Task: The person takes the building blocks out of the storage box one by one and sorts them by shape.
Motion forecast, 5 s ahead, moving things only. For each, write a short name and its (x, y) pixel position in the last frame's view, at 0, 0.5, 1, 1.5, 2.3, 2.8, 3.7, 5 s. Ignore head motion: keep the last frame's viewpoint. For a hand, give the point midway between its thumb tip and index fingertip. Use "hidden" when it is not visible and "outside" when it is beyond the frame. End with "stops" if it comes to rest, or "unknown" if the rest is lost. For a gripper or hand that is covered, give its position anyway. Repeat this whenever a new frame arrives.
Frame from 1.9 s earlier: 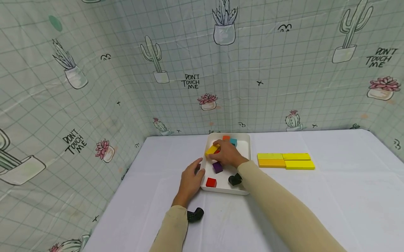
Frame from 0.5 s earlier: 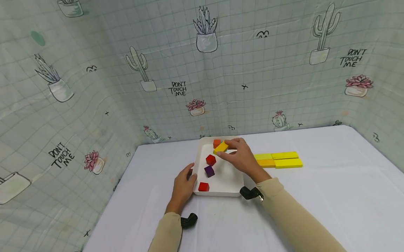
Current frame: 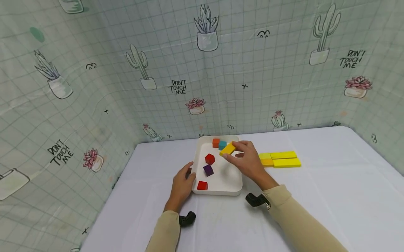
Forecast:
yellow-orange flat rectangular block: (228, 149) (241, 151) (260, 150) (281, 147) (307, 151) (309, 154) (310, 156) (306, 157)
right hand: (229, 148) (242, 150) (261, 150) (283, 146) (308, 149) (310, 152) (309, 155) (300, 156)

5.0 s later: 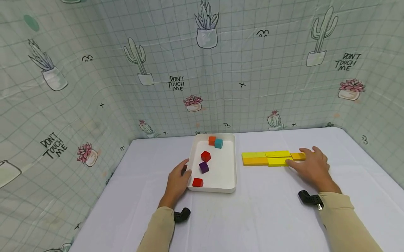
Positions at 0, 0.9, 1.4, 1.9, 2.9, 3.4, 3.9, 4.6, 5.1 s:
right hand: (294, 155) (293, 150) (268, 145) (238, 150) (209, 166) (202, 174) (199, 179) (202, 182) (202, 182)

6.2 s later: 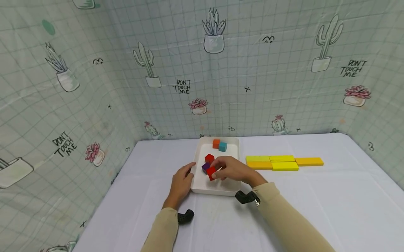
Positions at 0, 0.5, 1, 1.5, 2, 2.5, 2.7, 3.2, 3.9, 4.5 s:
red cube: (211, 174) (216, 169) (221, 171) (237, 173) (248, 176) (255, 178) (255, 179) stops
right hand: (212, 171) (216, 167) (222, 168) (238, 170) (249, 175) (256, 177) (256, 177) (254, 178) (255, 178) (260, 168)

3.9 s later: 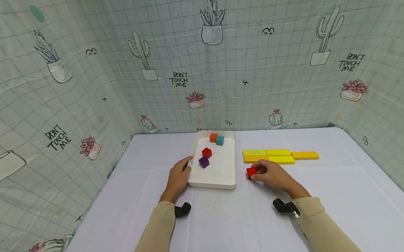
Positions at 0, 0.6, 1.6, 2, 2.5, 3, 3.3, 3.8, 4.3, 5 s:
right hand: (252, 172) (257, 163) (218, 155) (211, 158) (205, 158) (205, 160) (206, 161) (208, 160) (208, 159) (208, 155)

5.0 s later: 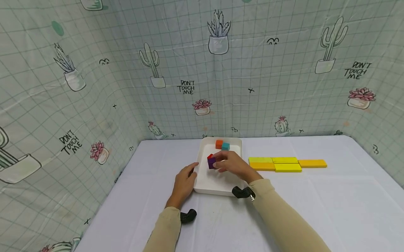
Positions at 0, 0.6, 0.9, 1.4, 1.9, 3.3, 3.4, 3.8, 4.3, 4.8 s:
purple cube: (212, 163) (228, 161) (239, 161) (261, 167) (269, 174) (266, 181) stops
right hand: (214, 161) (230, 159) (240, 159) (262, 164) (270, 171) (267, 178) (267, 179) (267, 179) (269, 175) (248, 157)

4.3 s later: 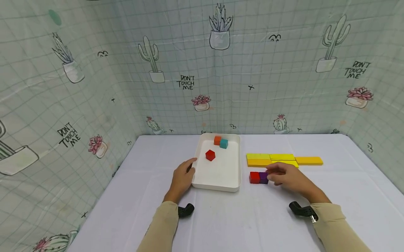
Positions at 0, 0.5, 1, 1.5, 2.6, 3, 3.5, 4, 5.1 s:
red cube: (210, 155) (210, 155) (210, 155) (210, 155) (209, 154) (206, 155) (209, 153) (217, 142) (264, 154)
right hand: (267, 171) (247, 154) (220, 150) (214, 152) (213, 154) (210, 153) (211, 150) (220, 139) (265, 148)

